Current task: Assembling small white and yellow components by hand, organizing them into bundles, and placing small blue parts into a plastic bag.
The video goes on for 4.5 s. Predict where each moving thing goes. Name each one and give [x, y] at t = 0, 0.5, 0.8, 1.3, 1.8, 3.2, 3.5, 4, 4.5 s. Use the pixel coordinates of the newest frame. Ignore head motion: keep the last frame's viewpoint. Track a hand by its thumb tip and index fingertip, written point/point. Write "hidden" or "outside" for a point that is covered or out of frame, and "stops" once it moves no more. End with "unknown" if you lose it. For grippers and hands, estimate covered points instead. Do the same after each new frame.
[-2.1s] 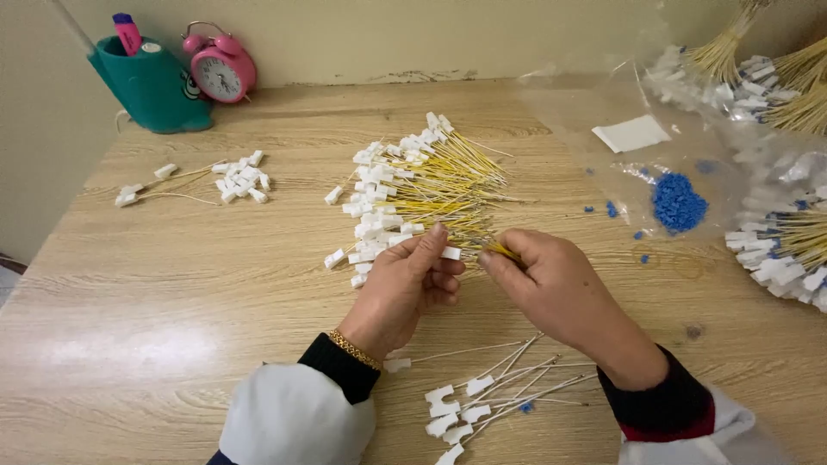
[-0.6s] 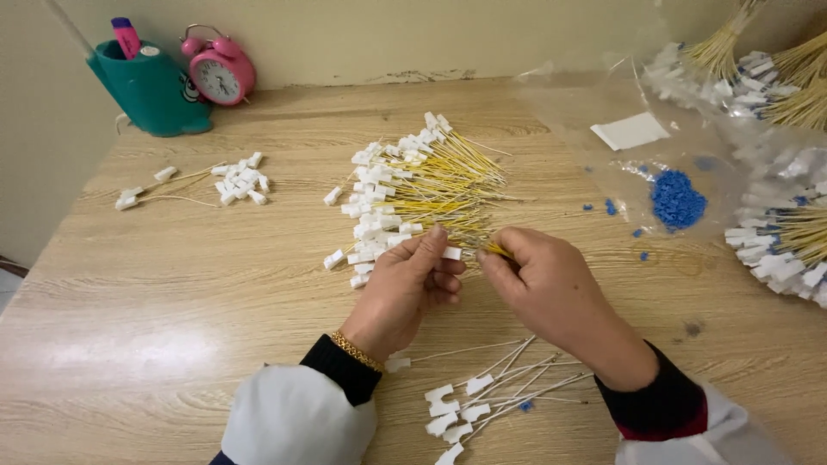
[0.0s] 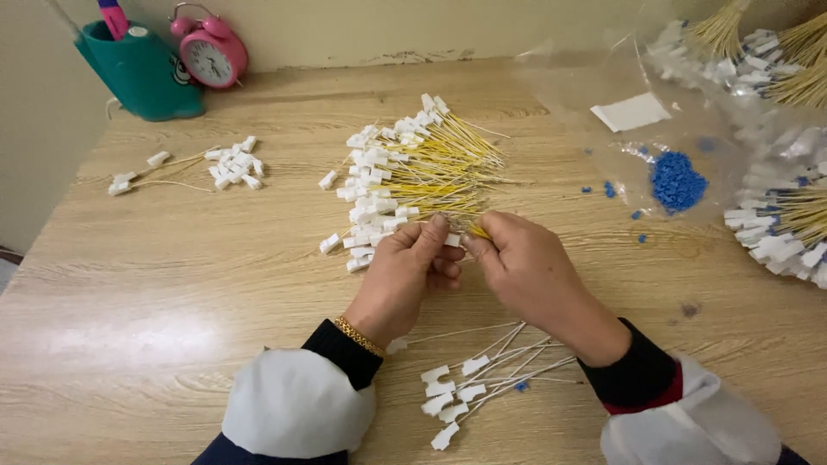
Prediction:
bundle of yellow wires: [478, 231] [510, 200] [537, 187] [557, 202] [528, 191] [504, 217] [518, 217] stops
white connector with wire: [452, 240] [414, 212] [412, 213] [410, 215] [410, 215] [410, 215] hidden hidden hidden
white connector with wire: [397, 345] [397, 345] [397, 345] [399, 305] [401, 263] [462, 244] [450, 225] stops
left hand: [443, 214]/[454, 238] [400, 185]/[412, 209] [389, 183]/[394, 183] [406, 354]/[410, 314] [408, 269]/[416, 255] [455, 227]/[465, 228] [436, 221]/[453, 212] [441, 228]/[452, 219] [439, 228]/[450, 219]
right hand: [472, 242]/[483, 251] [498, 202]/[502, 235] [528, 188]/[531, 222] [546, 186]/[535, 188] [518, 192]/[500, 204] [479, 224]/[483, 234] [497, 230]/[501, 242] [495, 236]/[500, 247] [497, 243]/[502, 248]

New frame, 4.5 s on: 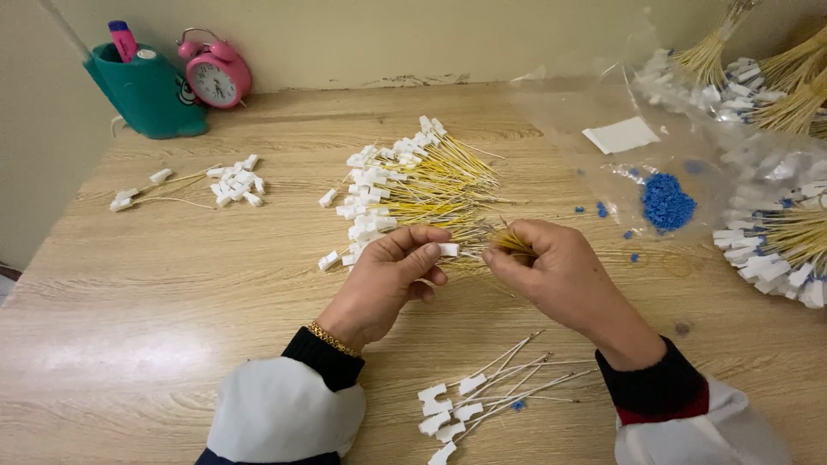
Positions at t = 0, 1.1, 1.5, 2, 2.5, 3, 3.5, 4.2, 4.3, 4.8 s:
bundle of yellow wires: [508, 240] [494, 248] [497, 244] [491, 246] [501, 242] [499, 238] [502, 241] [500, 242] [498, 245] [491, 249]
right hand: [493, 262]/[497, 267] [481, 259]/[486, 268] [481, 255]/[485, 263] [480, 256]/[482, 263] [490, 251]/[491, 257] [489, 251]/[490, 253] [486, 250]/[493, 254] [487, 249]/[492, 251] [484, 251]/[489, 253] [477, 256]/[482, 256]

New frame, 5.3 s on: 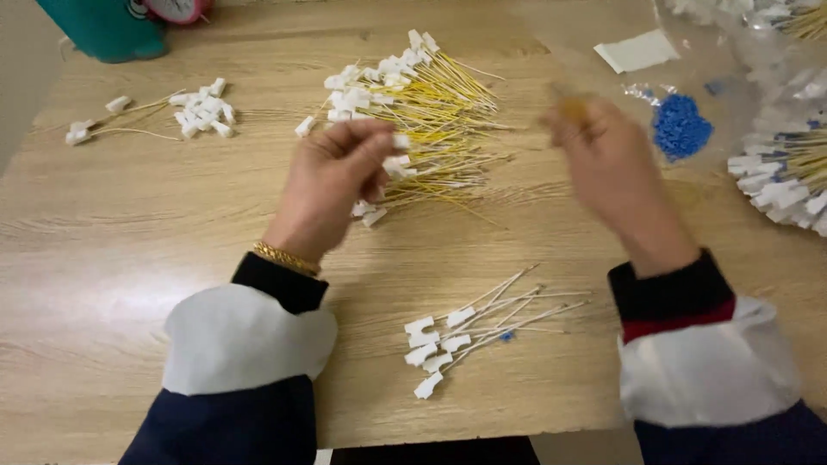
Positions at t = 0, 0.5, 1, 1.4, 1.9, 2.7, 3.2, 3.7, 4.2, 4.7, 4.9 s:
bundle of yellow wires: [571, 110] [592, 103] [553, 125] [543, 159] [517, 336] [522, 322] [616, 206] [537, 158] [477, 153] [481, 129] [475, 135]
white connector with wire: [399, 141] [403, 167] [403, 167] [403, 167] hidden hidden hidden hidden hidden hidden hidden
white connector with wire: [419, 325] [433, 297] [449, 268] hidden hidden hidden hidden hidden [455, 162] [422, 155] [423, 157]
left hand: [387, 139]/[389, 130] [472, 316]/[459, 311] [463, 275]/[463, 268] [462, 228]/[469, 216] [451, 220]/[455, 216] [462, 200]/[468, 199] [462, 199]/[469, 188] [471, 190]/[478, 172] [450, 160]/[464, 153] [411, 149]/[421, 132] [411, 152]/[418, 135]
right hand: [548, 121]/[538, 135] [578, 111]/[572, 129] [539, 131]/[565, 166] [510, 165]/[526, 190] [505, 362]/[522, 349] [502, 353]/[528, 338] [589, 219]/[616, 225] [541, 170]/[542, 183] [450, 163]/[463, 187] [466, 152]/[466, 151] [461, 158]/[459, 156]

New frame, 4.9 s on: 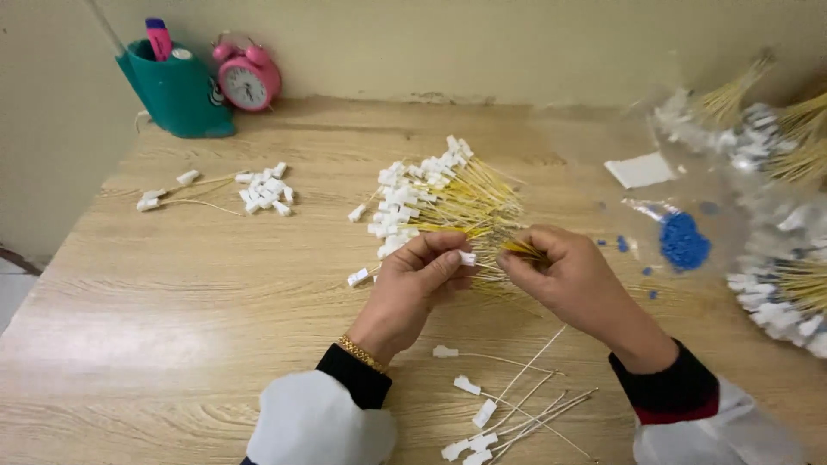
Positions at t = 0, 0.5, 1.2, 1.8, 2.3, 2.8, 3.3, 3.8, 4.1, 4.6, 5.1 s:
bundle of yellow wires: [517, 247] [524, 251] [515, 261] [537, 237] [526, 255] [510, 270] [504, 273] [529, 269] [532, 268] [535, 265] [530, 273]
white connector with wire: [467, 258] [462, 262] [472, 267] [454, 262] [451, 288] hidden hidden hidden hidden hidden hidden
white connector with wire: [467, 385] [467, 385] [467, 385] [467, 385] [467, 385] [458, 302] [479, 274] [477, 274] [469, 268] [471, 271] [478, 277]
left hand: [458, 255]/[463, 238] [457, 259]/[460, 239] [466, 265]/[469, 244] [450, 264]/[453, 245] [459, 378]/[471, 336] [464, 312]/[472, 300] [487, 274]/[484, 273] [477, 274]/[482, 265] [465, 269]/[474, 256] [470, 273]/[479, 255] [473, 277]/[483, 260]
right hand: [504, 265]/[501, 262] [509, 267]/[508, 263] [499, 271]/[496, 264] [531, 243]/[528, 247] [527, 271]/[521, 282] [518, 276]/[518, 300] [507, 278]/[499, 284] [510, 278]/[503, 275] [519, 276]/[509, 277] [525, 274]/[518, 276] [519, 283]/[514, 278]

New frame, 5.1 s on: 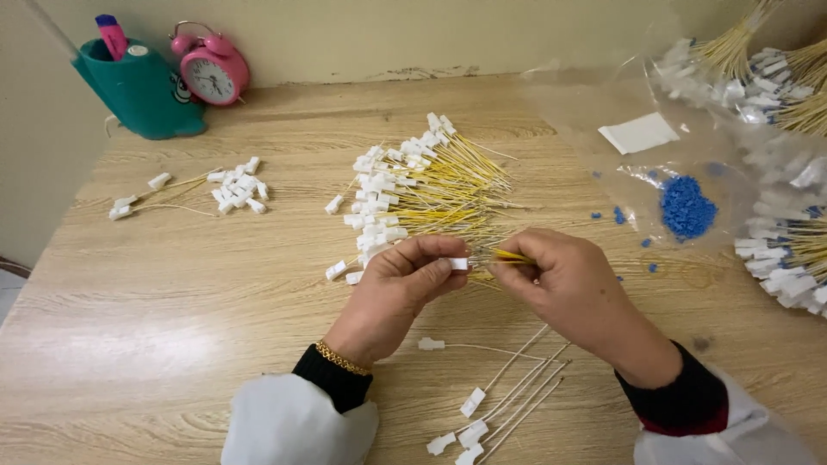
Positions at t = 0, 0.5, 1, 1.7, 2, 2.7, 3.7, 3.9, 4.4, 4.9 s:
bundle of yellow wires: [509, 256] [498, 262] [542, 209] [495, 259] [512, 258] [516, 252] [514, 254] [514, 253] [513, 256] [504, 261]
white connector with wire: [456, 264] [466, 273] [425, 280] hidden hidden hidden hidden hidden hidden hidden
white connector with wire: [432, 344] [432, 344] [432, 344] [465, 262] [464, 266] [467, 264] [450, 263] [453, 264] [462, 270] [468, 275]
left hand: [450, 264]/[461, 245] [462, 271]/[467, 252] [432, 303]/[440, 264] [465, 271]/[467, 259] [462, 267]/[465, 266] [458, 261]/[465, 262] [450, 266]/[457, 241] [454, 270]/[459, 244] [460, 271]/[463, 242] [464, 275]/[463, 249]
right hand: [498, 267]/[493, 262] [485, 272]/[485, 267] [544, 205]/[536, 231] [496, 268]/[492, 275] [493, 271]/[488, 268] [499, 256]/[492, 257] [504, 261]/[500, 267] [503, 258]/[501, 265] [499, 267]/[499, 266] [492, 272]/[493, 268]

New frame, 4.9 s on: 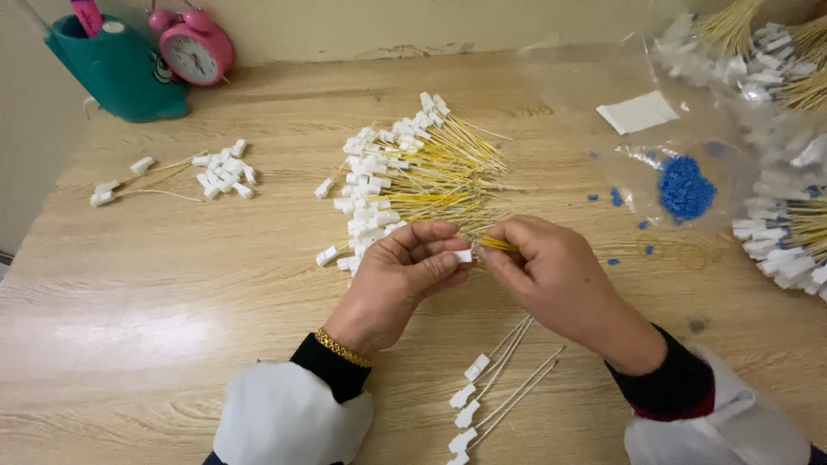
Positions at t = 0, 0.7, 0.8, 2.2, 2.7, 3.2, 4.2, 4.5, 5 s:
bundle of yellow wires: [498, 243] [599, 159] [584, 163] [515, 238] [517, 239] [518, 237] [508, 243] [546, 188] [536, 213]
white connector with wire: [461, 257] [426, 265] [426, 265] hidden hidden hidden hidden hidden hidden
white connector with wire: [477, 367] [477, 367] [481, 362] [450, 254] [444, 251] [448, 250] [468, 255] [422, 222] [417, 234]
left hand: [457, 258]/[455, 231] [475, 318]/[473, 290] [494, 369]/[462, 356] [442, 250]/[456, 239] [445, 255]/[454, 229] [441, 250]/[453, 234] [458, 249]/[469, 241] [416, 219]/[423, 206] [468, 386]/[441, 370]
right hand: [485, 254]/[486, 250] [587, 167]/[566, 170] [573, 174]/[561, 187] [494, 251]/[487, 257] [499, 257]/[493, 263] [496, 255]/[492, 255] [483, 249]/[489, 255] [540, 193]/[534, 221] [524, 212]/[530, 236]

